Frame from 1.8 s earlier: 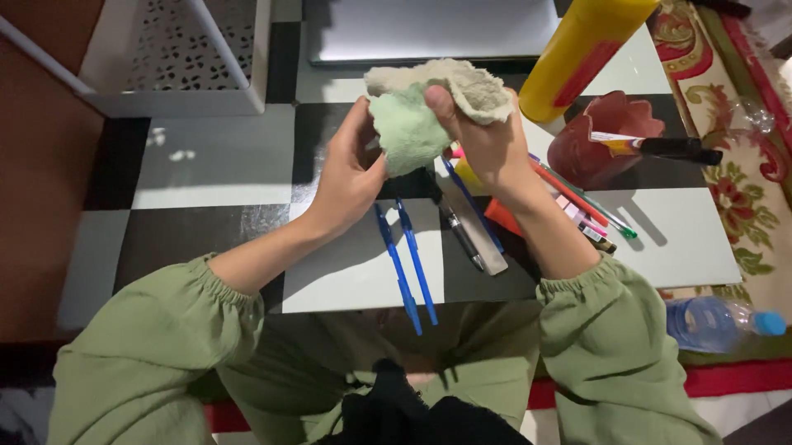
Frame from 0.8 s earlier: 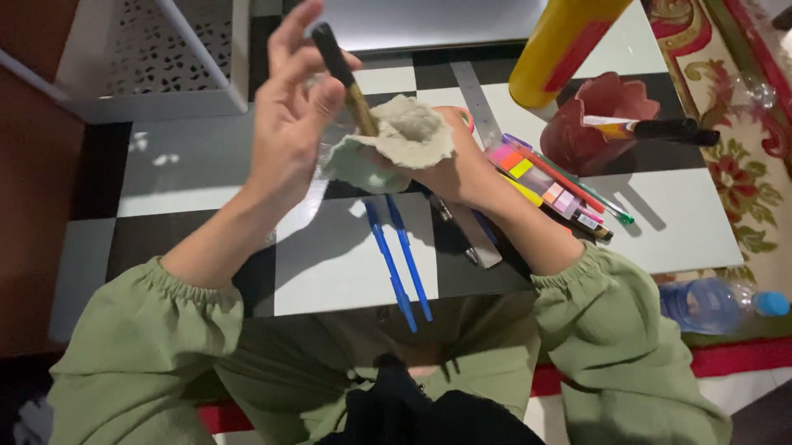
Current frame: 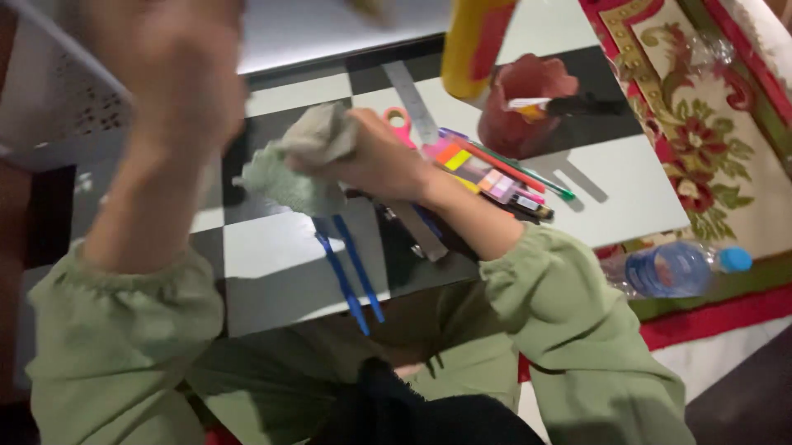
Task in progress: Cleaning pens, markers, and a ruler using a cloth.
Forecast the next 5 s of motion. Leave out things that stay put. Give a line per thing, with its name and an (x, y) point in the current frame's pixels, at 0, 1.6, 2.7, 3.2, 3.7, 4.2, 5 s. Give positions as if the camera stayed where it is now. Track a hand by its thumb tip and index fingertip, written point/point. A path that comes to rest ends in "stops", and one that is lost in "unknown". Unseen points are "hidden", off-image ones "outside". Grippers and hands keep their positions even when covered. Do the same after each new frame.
pale green and beige cloth: (301, 158) hidden (345, 115) (330, 101) (305, 126) (308, 121) (323, 90)
gold marker with black cap: (366, 10) (560, 79) stops
blue ballpoint pen: (342, 277) (355, 235) (265, 80) (327, 91) (335, 62) (347, 50) (305, 171)
blue ballpoint pen: (359, 268) (370, 237) (356, 240) stops
left hand: (204, 52)/(230, 49) (337, 225)/(354, 206) (274, 95)/(285, 97) (316, 130)/(321, 135) (320, 164)/(328, 154) (300, 158)/(313, 157) (298, 151)/(291, 187)
right hand: (300, 173)/(302, 152) (423, 20)/(394, 35) (354, 101)/(347, 85) (353, 59)/(335, 62) (333, 89)/(318, 77) (338, 85)/(334, 82) (357, 59)/(343, 56)

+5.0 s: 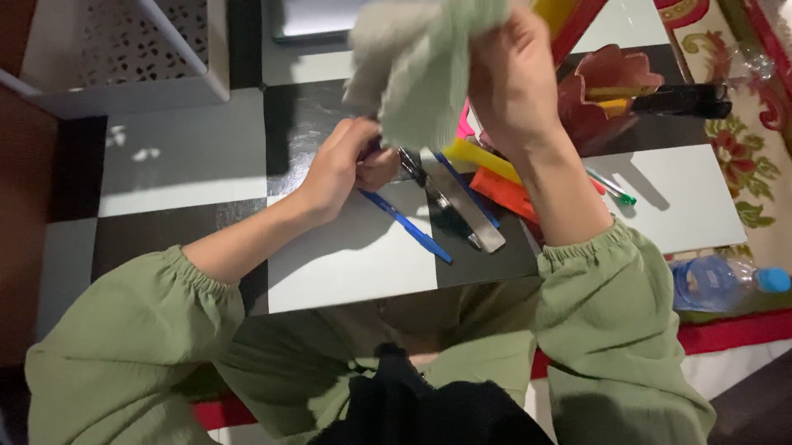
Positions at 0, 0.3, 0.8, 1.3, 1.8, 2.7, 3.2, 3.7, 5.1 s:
pale green and beige cloth: (421, 64) (481, 91) (385, 99) (413, 104) (389, 123) (376, 107) (400, 93) (400, 88) (428, 102)
blue ballpoint pen: (374, 146) (427, 95) (393, 39) (350, 42) (332, 49) (376, 43) (422, 36) hidden (532, 15)
left hand: (378, 124)/(362, 160) (380, 131)/(393, 123) (393, 148)/(399, 106) (390, 103)/(388, 81) (371, 80)/(370, 72) (369, 128)/(373, 92) (378, 145)/(392, 130) (388, 156)/(399, 162) (472, 29)/(478, 21)
right hand: (468, 36)/(448, 31) (432, 76)/(411, 50) (412, 107)/(407, 72) (411, 109)/(407, 91) (397, 121)/(388, 111) (390, 95)/(380, 93) (422, 81)/(411, 66) (442, 62)/(434, 55) (394, 131)/(383, 116)

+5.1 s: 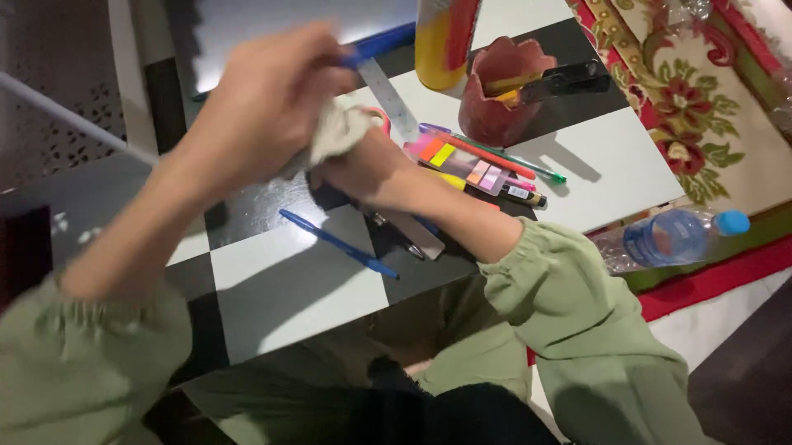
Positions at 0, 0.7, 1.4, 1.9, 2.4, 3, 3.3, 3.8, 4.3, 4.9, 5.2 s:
pale green and beige cloth: (337, 130) (319, 152) (562, 199) (552, 193) (427, 210) (439, 184) (420, 207) (370, 168) (362, 190) (352, 140) (347, 137)
blue ballpoint pen: (365, 49) (594, 61) (583, 82) stops
red pen with purple cap: (478, 151) (478, 151) (477, 135) (423, 156) (393, 191) (444, 192) (394, 137) (294, 117) (266, 118) (311, 95) (337, 135)
left hand: (332, 66)/(336, 57) (531, 48)/(540, 45) (443, 131)/(451, 115) (384, 153)/(400, 148) (383, 184)/(389, 173) (449, 137)/(446, 124) (385, 102)/(389, 103) (297, 99)/(290, 86) (271, 111)/(268, 85) (316, 123)/(324, 124) (335, 170)/(346, 159)
right hand: (310, 166)/(297, 155) (312, 159)/(304, 129) (487, 196)/(499, 159) (515, 207)/(522, 194) (436, 218)/(421, 198) (456, 163)/(438, 139) (439, 210)/(425, 176) (395, 182)/(378, 154) (364, 188)/(350, 184) (368, 165)/(348, 123) (343, 150)/(339, 126)

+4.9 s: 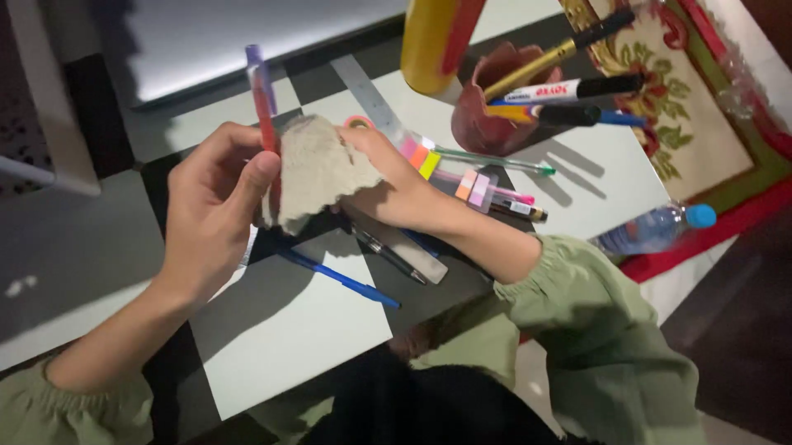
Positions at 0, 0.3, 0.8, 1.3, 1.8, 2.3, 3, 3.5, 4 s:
pale green and beige cloth: (316, 171) (312, 173) (338, 141) (296, 169) (306, 146) (298, 140) (322, 142) (343, 134) (333, 152)
red pen with purple cap: (267, 130) (299, 168) (342, 243) (329, 256) (321, 240) (316, 227) (317, 204) (313, 189) (291, 164)
left hand: (276, 161)/(284, 158) (299, 207)/(311, 191) (332, 235)/(351, 243) (314, 229)/(342, 231) (318, 222)/(320, 222) (314, 217)/(314, 203) (316, 219)/(332, 207) (308, 216)/(317, 199) (294, 200)/(294, 166)
right hand: (335, 197)/(311, 151) (309, 188)/(301, 160) (357, 163)/(334, 138) (331, 190)/(316, 173) (321, 166)/(314, 159) (329, 153)/(328, 151) (336, 137)/(337, 152) (341, 157)/(340, 146) (311, 190)/(311, 159)

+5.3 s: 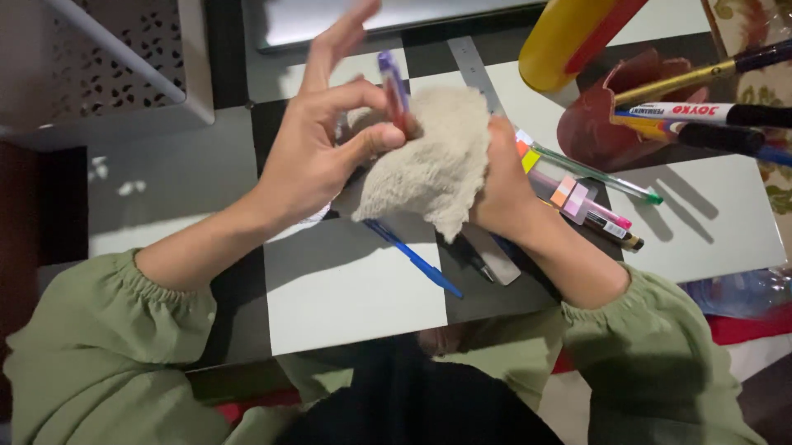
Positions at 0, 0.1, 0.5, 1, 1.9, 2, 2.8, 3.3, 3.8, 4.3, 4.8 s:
pale green and beige cloth: (427, 158) (423, 159) (428, 160) (439, 137) (441, 131) (431, 136) (399, 180) (396, 180) (408, 195) (512, 43) (518, 35)
red pen with purple cap: (397, 101) (368, 75) (369, 81) (401, 120) (408, 112) (408, 119) (355, 62) (348, 31) (649, 77) (665, 108) (665, 108)
black and clear pen: (476, 262) (476, 262) (476, 262) (476, 262) (476, 262) (476, 262) (476, 262) (476, 262) (476, 262) (476, 262) (415, 182)
left hand: (395, 139)/(389, 132) (391, 124)/(383, 120) (375, 106)/(373, 94) (402, 141)/(399, 127) (399, 135)/(430, 139) (399, 139)/(425, 137) (388, 109)/(390, 98) (378, 56)/(384, 47) (674, 55)/(660, 51) (463, 126)/(481, 111) (366, 147)/(380, 132)
right hand: (413, 183)/(411, 139) (415, 182)/(412, 134) (413, 182)/(408, 132) (414, 161)/(417, 130) (450, 116)/(438, 87) (443, 122)/(433, 87) (421, 148)/(402, 125) (418, 164)/(406, 160) (399, 156)/(392, 128) (591, 31)/(553, 4) (592, 12)/outside

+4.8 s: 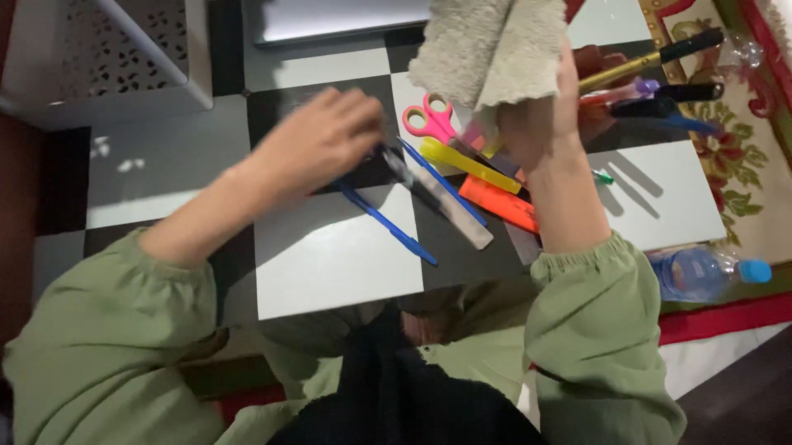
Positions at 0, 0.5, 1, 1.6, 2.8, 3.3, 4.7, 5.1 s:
pale green and beige cloth: (493, 52) (417, 109) (421, 112) (437, 105) (411, 100) (396, 144) (415, 124) (418, 129)
black and clear pen: (406, 177) (416, 58) (443, 70) (431, 90) (420, 70) (381, 81) (426, 54) (445, 64)
left hand: (362, 149)/(374, 135) (413, 136)/(415, 127) (396, 154)/(420, 138) (387, 111)/(366, 163) (395, 131)/(418, 123) (388, 111)/(385, 96) (380, 135)/(383, 93) (392, 145)/(414, 105)
right hand: (552, 31)/(510, 7) (427, 109)/(415, 89) (445, 90)/(435, 88) (466, 78)/(452, 66) (430, 99)/(420, 95) (403, 147)/(394, 128) (424, 115)/(414, 103) (439, 109)/(431, 101)

